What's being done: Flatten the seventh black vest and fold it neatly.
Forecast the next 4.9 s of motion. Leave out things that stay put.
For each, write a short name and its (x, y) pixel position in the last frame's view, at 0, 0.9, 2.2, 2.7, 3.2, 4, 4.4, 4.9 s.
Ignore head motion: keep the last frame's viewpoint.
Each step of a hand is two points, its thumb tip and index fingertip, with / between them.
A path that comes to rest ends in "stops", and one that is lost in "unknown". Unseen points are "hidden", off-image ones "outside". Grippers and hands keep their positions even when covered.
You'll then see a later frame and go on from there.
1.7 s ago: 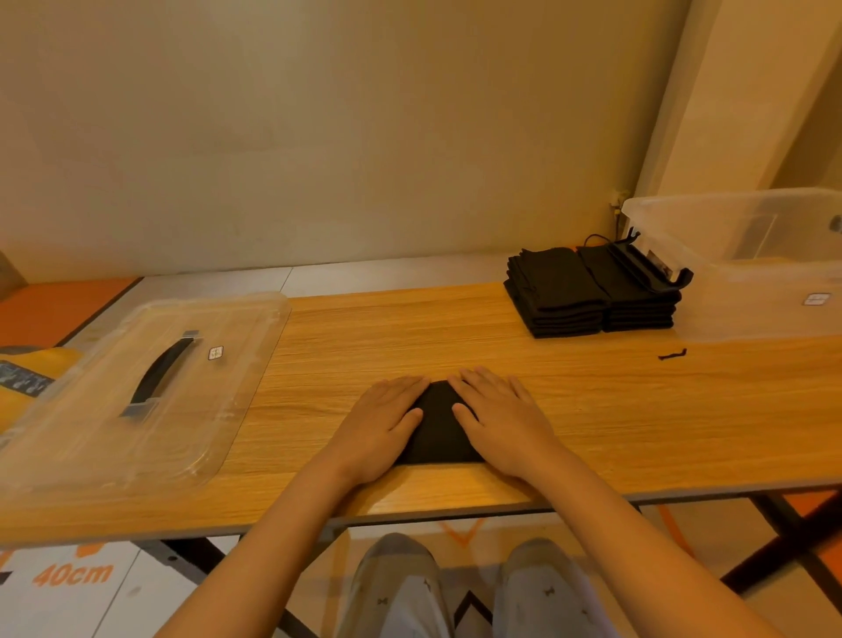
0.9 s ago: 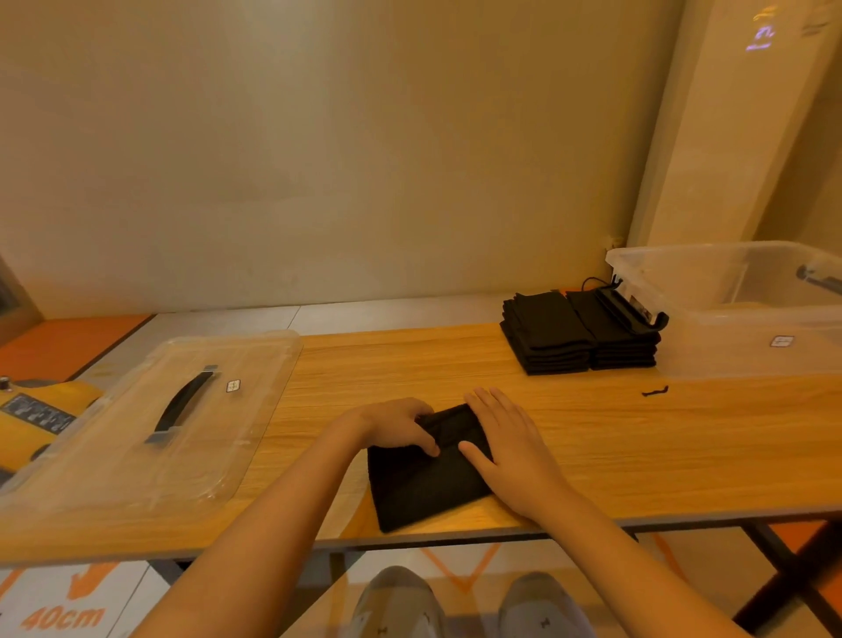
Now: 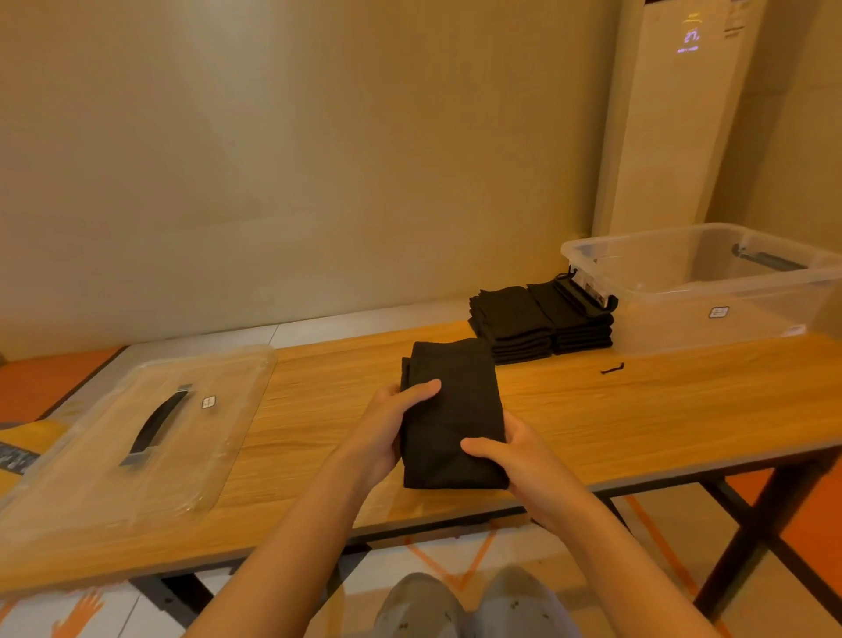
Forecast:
folded black vest: (453, 414) (512, 302) (507, 304) (506, 309) (497, 316) (497, 310) hidden hidden
stack of folded black vests: (510, 324) (510, 324) (510, 324) (510, 324) (510, 324) (504, 312) (499, 320) (478, 329)
left hand: (444, 381)/(436, 378) (493, 283)/(481, 287) (498, 315)/(484, 325) (500, 314)/(469, 331) (503, 315)/(480, 341) (514, 292)/(488, 331) (501, 316)/(484, 338) (477, 328)/(467, 348)
right hand: (453, 437)/(456, 403) (523, 301)/(529, 303) (523, 297)/(532, 309) (520, 296)/(534, 300) (505, 309)/(510, 305) (511, 307)/(513, 305) (503, 311)/(506, 315) (485, 325)/(513, 315)

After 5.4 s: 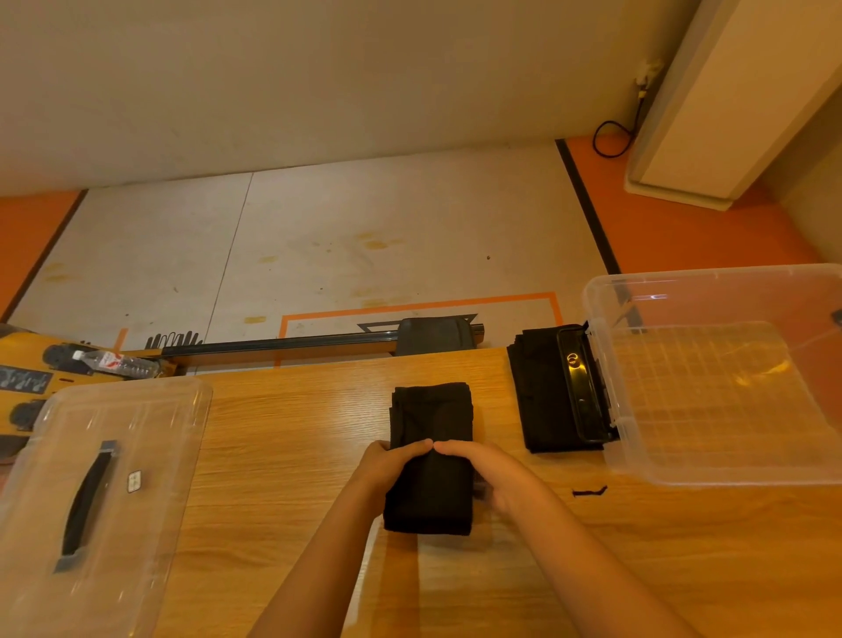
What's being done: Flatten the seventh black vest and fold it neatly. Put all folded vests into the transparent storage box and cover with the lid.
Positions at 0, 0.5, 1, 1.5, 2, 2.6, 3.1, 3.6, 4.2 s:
stack of folded black vests: (432, 460) (447, 460) (551, 418) (594, 425) (717, 429) (834, 339) (784, 372) (784, 372) (808, 350)
left hand: (435, 442)/(414, 449) (443, 448)/(431, 442) (472, 414)/(495, 433) (523, 385)/(568, 393) (589, 318)/(638, 356) (821, 335)/(723, 306) (762, 383)/(713, 350) (775, 379)/(704, 345) (797, 381)/(728, 329)
right hand: (429, 448)/(446, 449) (444, 453)/(456, 428) (589, 417)/(546, 405) (617, 415)/(560, 408) (765, 419)/(645, 413) (831, 317)/(777, 336) (782, 354)/(755, 389) (783, 347)/(766, 358) (787, 343)/(809, 299)

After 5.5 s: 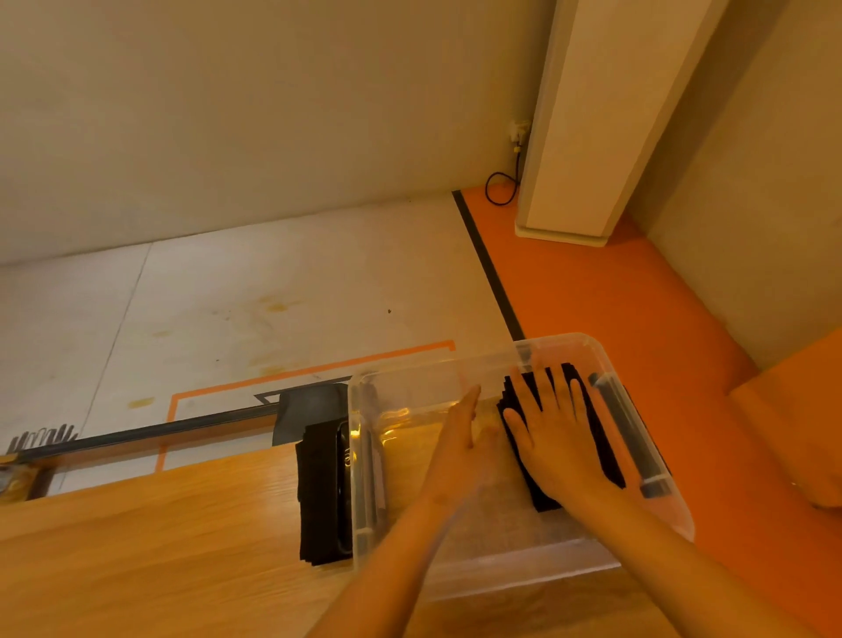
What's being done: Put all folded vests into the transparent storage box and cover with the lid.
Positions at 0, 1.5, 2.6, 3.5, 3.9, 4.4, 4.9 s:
stack of folded black vests: (320, 495) (319, 474) (323, 478) (262, 519) (253, 531) (247, 538) (230, 481)
left hand: (495, 419)/(481, 379) (322, 471)/(306, 490) (312, 479)/(302, 472) (256, 521)/(247, 515) (239, 520)/(249, 523) (238, 539)/(227, 510) (189, 500)/(222, 441)
right hand: (508, 400)/(521, 358) (301, 539)/(322, 483) (292, 611)/(314, 481) (270, 516)/(299, 470) (258, 542)/(292, 495) (253, 547)/(291, 499) (228, 510)/(264, 470)

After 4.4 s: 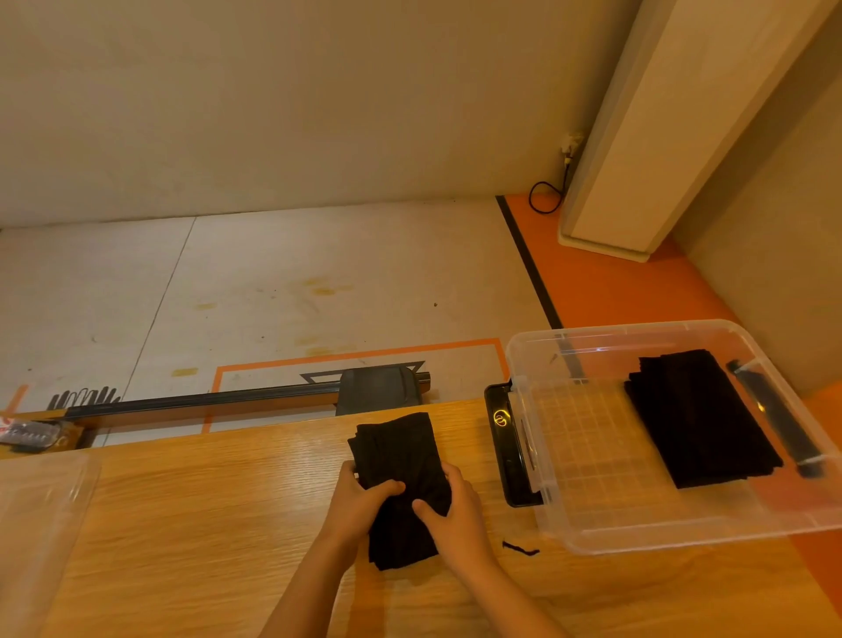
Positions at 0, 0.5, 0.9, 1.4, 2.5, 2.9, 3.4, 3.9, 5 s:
stack of folded black vests: (401, 488) (445, 414) (594, 401) (608, 435) (584, 440) (593, 437) (598, 428) (600, 426) (364, 481)
transparent storage box: (664, 438) (664, 438) (664, 438) (664, 438) (664, 438) (664, 438) (664, 438) (664, 438) (645, 444)
left hand: (407, 485)/(382, 459) (452, 422)/(435, 380) (613, 396)/(570, 353) (632, 433)/(597, 429) (601, 416)/(548, 409) (607, 412)/(572, 400) (588, 396)/(554, 379) (597, 432)/(575, 398) (524, 424)/(510, 372)
right hand: (413, 497)/(439, 455) (478, 437)/(465, 414) (648, 413)/(623, 382) (657, 424)/(637, 423) (623, 436)/(620, 432) (626, 436)/(628, 430) (641, 430)/(665, 408) (617, 457)/(607, 441) (721, 431)/(750, 394)

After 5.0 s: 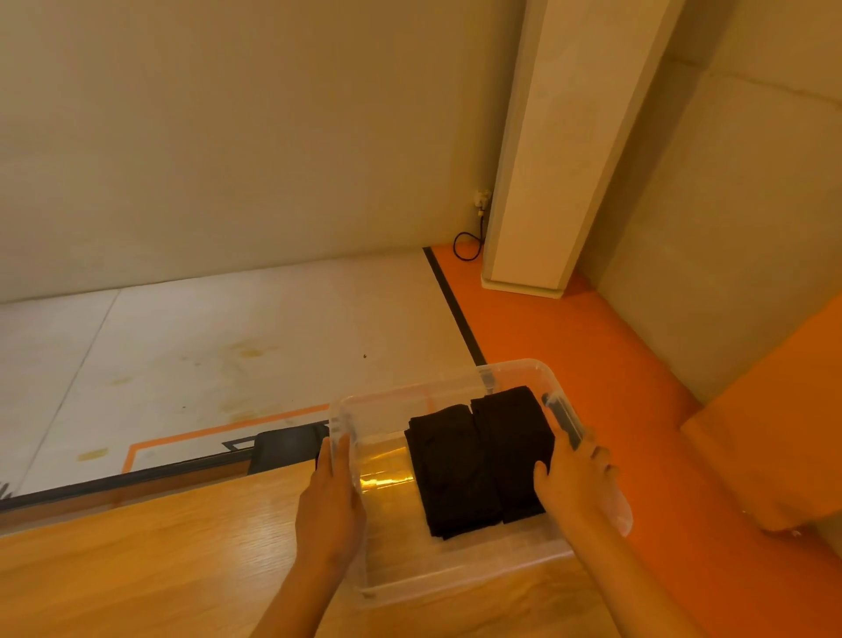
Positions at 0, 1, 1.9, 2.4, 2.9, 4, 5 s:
transparent storage box: (471, 480) (203, 571) (216, 563) stops
transparent lid with black handle: hidden outside outside outside outside (145, 541) (158, 564)
left hand: (354, 475)/(338, 426) (23, 607)/(16, 537) (99, 588)/(87, 533) outside outside (150, 523)/(171, 475) (133, 574)/(175, 520)
right hand: (537, 459)/(561, 422) (273, 556)/(311, 498) (89, 549)/(124, 510) outside outside (302, 512)/(320, 492) (320, 555)/(339, 518)

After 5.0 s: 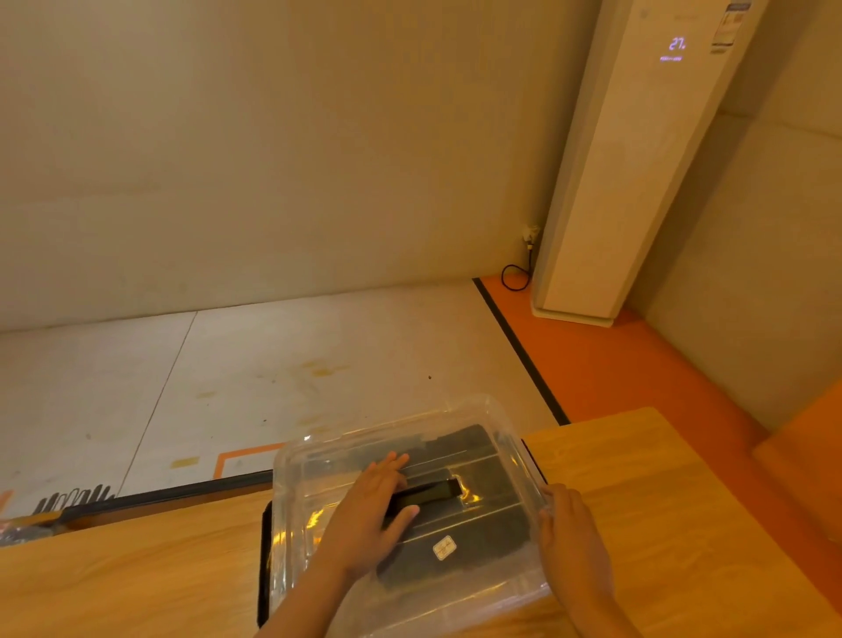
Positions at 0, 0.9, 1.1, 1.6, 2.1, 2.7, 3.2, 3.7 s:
transparent storage box: (410, 533) (410, 533) (410, 533) (410, 533) (410, 533) (417, 529) (377, 574) (303, 629)
transparent lid with black handle: (410, 506) (414, 507) (414, 506) (414, 506) (414, 505) (409, 503) (372, 550) (286, 606)
left hand: (420, 503)/(413, 474) (301, 546)/(240, 554) (292, 547)/(247, 552) (288, 552)/(255, 547) (290, 551)/(262, 534) (294, 503)/(267, 468) (235, 555)/(211, 512) (135, 607)/(122, 557)
right hand: (533, 510)/(541, 481) (525, 484)/(558, 472) (522, 484)/(549, 476) (526, 485)/(548, 474) (526, 485)/(544, 471) (503, 461)/(519, 418) (482, 507)/(499, 459) (421, 550)/(448, 501)

